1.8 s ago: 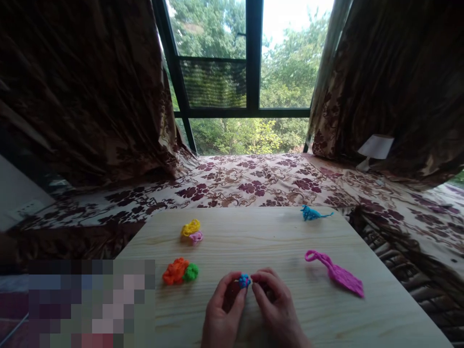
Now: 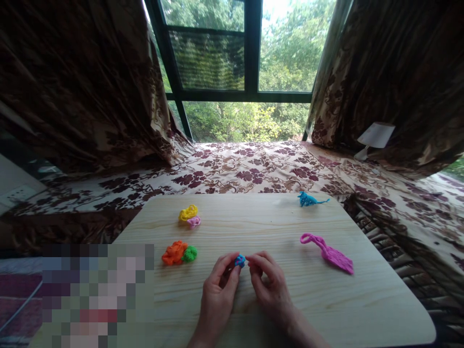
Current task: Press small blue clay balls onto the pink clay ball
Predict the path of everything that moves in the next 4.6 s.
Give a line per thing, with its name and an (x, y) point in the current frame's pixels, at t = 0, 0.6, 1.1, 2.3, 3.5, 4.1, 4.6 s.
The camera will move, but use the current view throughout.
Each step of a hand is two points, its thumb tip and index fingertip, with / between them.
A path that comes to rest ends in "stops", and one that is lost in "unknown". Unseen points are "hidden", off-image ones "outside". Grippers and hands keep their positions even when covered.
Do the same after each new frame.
right hand: (254, 269)/(244, 260) (251, 268)/(248, 268) stops

